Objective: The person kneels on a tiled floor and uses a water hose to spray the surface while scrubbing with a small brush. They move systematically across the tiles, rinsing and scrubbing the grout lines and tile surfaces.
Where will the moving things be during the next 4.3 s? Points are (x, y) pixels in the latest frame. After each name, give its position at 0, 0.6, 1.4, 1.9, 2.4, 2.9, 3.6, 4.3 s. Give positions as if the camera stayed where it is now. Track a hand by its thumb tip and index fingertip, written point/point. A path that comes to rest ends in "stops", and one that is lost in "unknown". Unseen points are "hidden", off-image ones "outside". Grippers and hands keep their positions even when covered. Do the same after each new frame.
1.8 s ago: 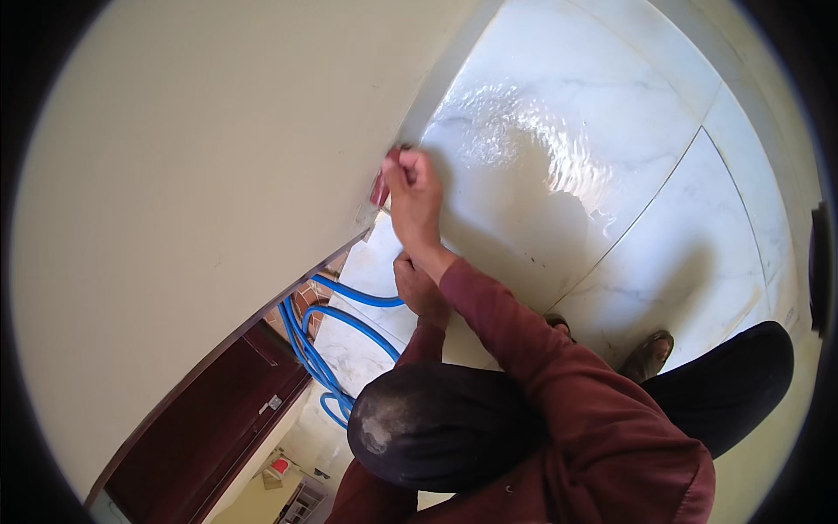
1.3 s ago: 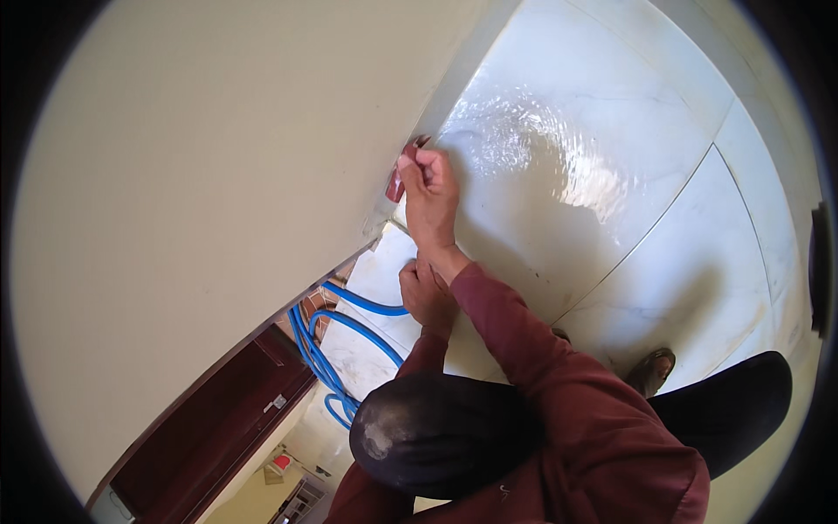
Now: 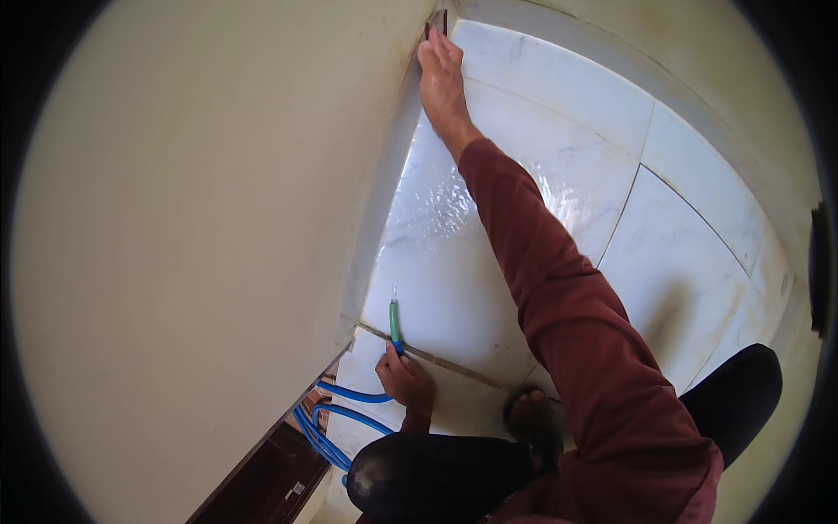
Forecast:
small reddish-brown scrubbing pad: (437, 25) (456, 16) (448, 41) (413, 86) (428, 61) (421, 72) (424, 62) (573, 179)
right hand: (423, 46)/(429, 32) (449, 13)/(448, 10) (447, 25)/(441, 20) (414, 73)/(416, 68) (429, 43)/(432, 37) (428, 52)/(425, 49) (430, 44)/(425, 42) (579, 184)/(572, 169)

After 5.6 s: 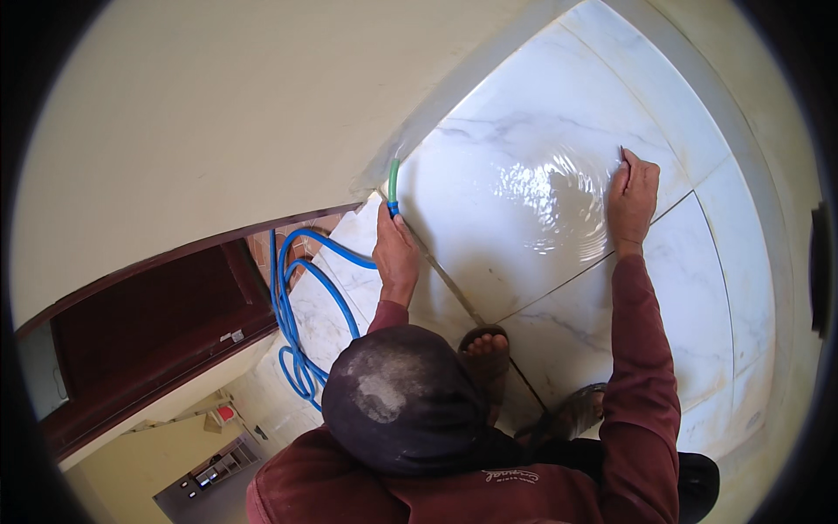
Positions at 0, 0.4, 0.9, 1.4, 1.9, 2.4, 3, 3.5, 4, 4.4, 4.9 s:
blue water hose with green tip: (347, 254) (351, 233) (364, 218) (371, 218) (397, 207) (425, 193) (428, 176) (426, 179) (418, 184) (423, 185) (416, 190)
small reddish-brown scrubbing pad: (622, 160) (619, 157) (606, 158) (606, 157) (607, 155) (513, 37) (495, 33) (480, 47) (435, 91) (482, 47) (440, 93)
left hand: (398, 216)/(384, 200) (415, 172)/(400, 155) (453, 126)/(443, 111) (466, 111)/(456, 98) (513, 86)/(504, 65) (549, 124)/(543, 112) (550, 102)/(540, 118) (552, 106)/(538, 96) (548, 121)/(543, 100) (545, 113)/(529, 113) (535, 134)/(549, 104)
right hand: (625, 167)/(625, 150) (620, 165)/(621, 148) (607, 167)/(608, 149) (608, 167)/(609, 150) (605, 166)/(611, 148) (525, 9)/(524, 14) (517, 11)/(513, 17) (493, 22)/(493, 27) (461, 59)/(464, 62) (498, 31)/(496, 35) (460, 71)/(459, 73)

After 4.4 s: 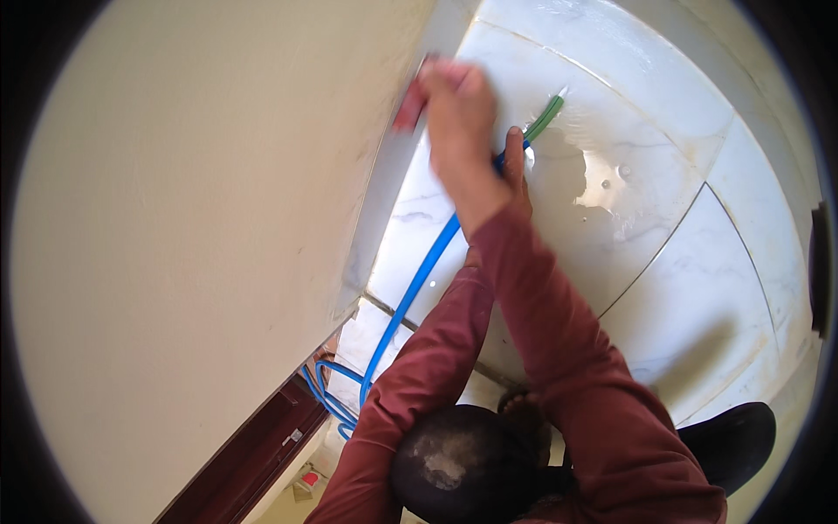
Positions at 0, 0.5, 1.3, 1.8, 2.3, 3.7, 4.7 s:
blue water hose with green tip: (412, 291) (407, 301) (411, 296) (415, 289) (425, 274) (422, 272) (413, 284)
small reddish-brown scrubbing pad: (412, 101) (387, 190) (391, 184) (436, 117) (477, 37) (473, 4) (597, 7)
left hand: (518, 150)/(500, 154) (514, 176)/(520, 137) (517, 167)/(517, 135) (514, 181)/(501, 161) (526, 168)/(521, 141) (504, 178)/(508, 138) (509, 169)/(507, 136)
right hand: (424, 71)/(423, 75) (399, 151)/(400, 152) (410, 133)/(410, 132) (447, 84)/(449, 86) (480, 22)/(479, 19) outside (587, 24)/(589, 6)

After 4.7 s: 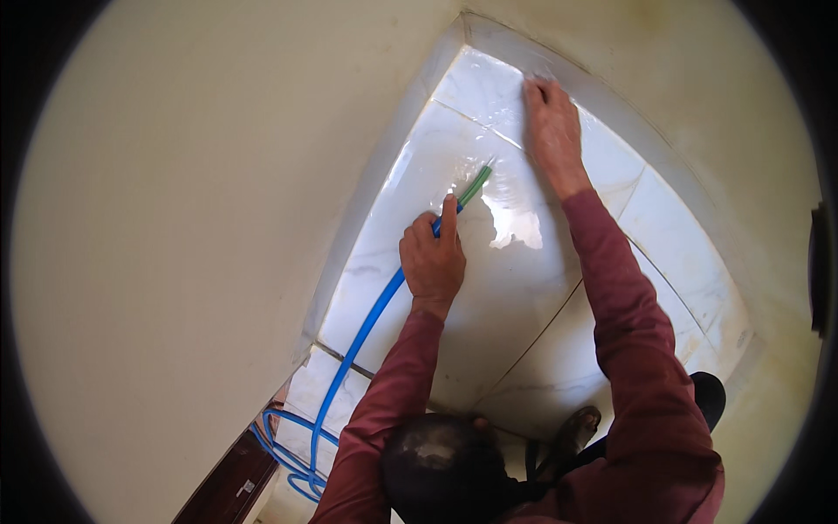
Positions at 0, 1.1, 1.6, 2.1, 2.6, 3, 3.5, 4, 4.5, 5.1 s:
blue water hose with green tip: (365, 327) (369, 325) (373, 314) (377, 304) (378, 308) (374, 307) (374, 299) (374, 291) (380, 301) (372, 280)
small reddish-brown scrubbing pad: (538, 83) (581, 195) (581, 201) (625, 204) (642, 235) (649, 251) (684, 297) (700, 301) (633, 155) (710, 236)
left hand: (449, 226)/(450, 198) (444, 210)/(448, 185) (438, 208)/(439, 183) (439, 207)/(441, 182) (436, 209)/(439, 184) (430, 209)/(432, 184) (428, 206)/(429, 181) (426, 205)/(426, 179) (434, 210)/(436, 183) (417, 201)/(422, 176)
right hand: (527, 99)/(531, 81) (559, 212)/(575, 188) (535, 224)/(558, 195) (590, 212)/(609, 190) (635, 239)/(636, 239) (645, 254)/(643, 252) (682, 295)/(681, 293) (684, 293)/(697, 292) (603, 172)/(614, 149) (724, 234)/(714, 226)

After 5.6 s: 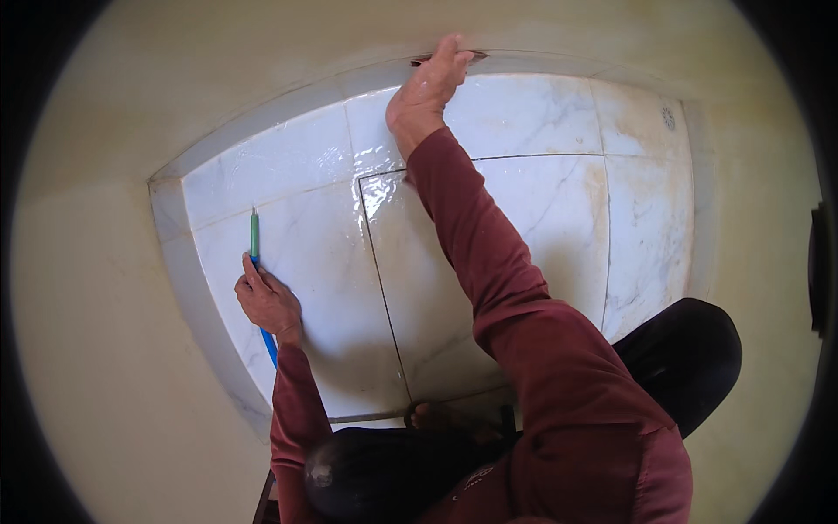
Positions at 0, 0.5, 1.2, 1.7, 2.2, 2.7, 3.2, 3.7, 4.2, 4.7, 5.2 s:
blue water hose with green tip: (270, 345) (269, 349) (288, 384) (293, 392) (293, 387) (294, 390) (292, 392) (289, 380) (286, 377) stops
small reddish-brown scrubbing pad: (448, 58) (403, 62) (407, 79) (202, 143) (214, 122) (329, 67) (409, 48) (446, 46) (453, 42) (387, 63) (501, 67)
right hand: (484, 45)/(462, 40) (412, 38)/(421, 48) (392, 78)/(397, 60) (241, 140)/(207, 147) (257, 109)/(221, 122) (376, 74)/(332, 70) (454, 55)/(412, 51) (486, 64)/(449, 48) (498, 54)/(460, 42) (437, 65)/(397, 62) (497, 84)/(494, 58)

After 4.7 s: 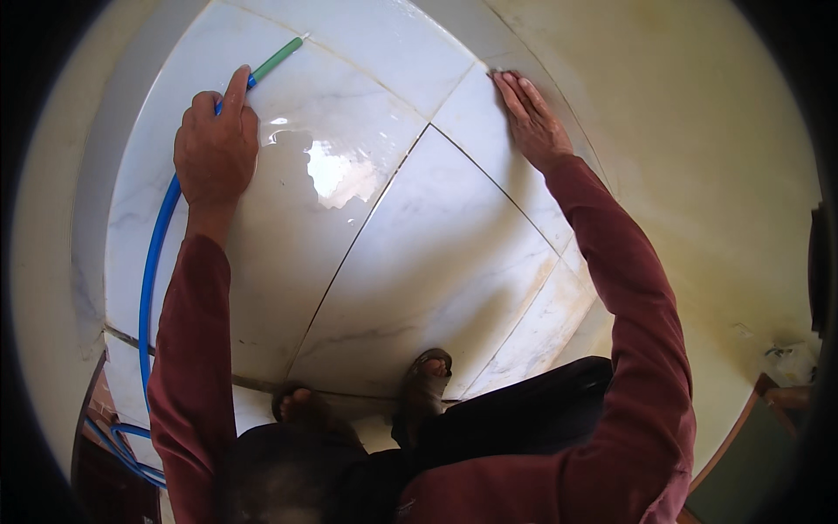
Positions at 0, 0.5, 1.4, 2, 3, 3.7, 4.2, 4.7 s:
blue water hose with green tip: (149, 269) (147, 266) (147, 277) (147, 303) (146, 290) (151, 262) (167, 234) (145, 225)
small reddish-brown scrubbing pad: (501, 76) (550, 158) (494, 83) (418, 13) outside outside (564, 172) (514, 238)
right hand: (526, 116)/(508, 84) (538, 165)/(551, 148) (494, 101)/(485, 74) (428, 38)/(412, 26) (384, 16)/outside outside (545, 170)/(563, 160) (481, 228)/(507, 216)

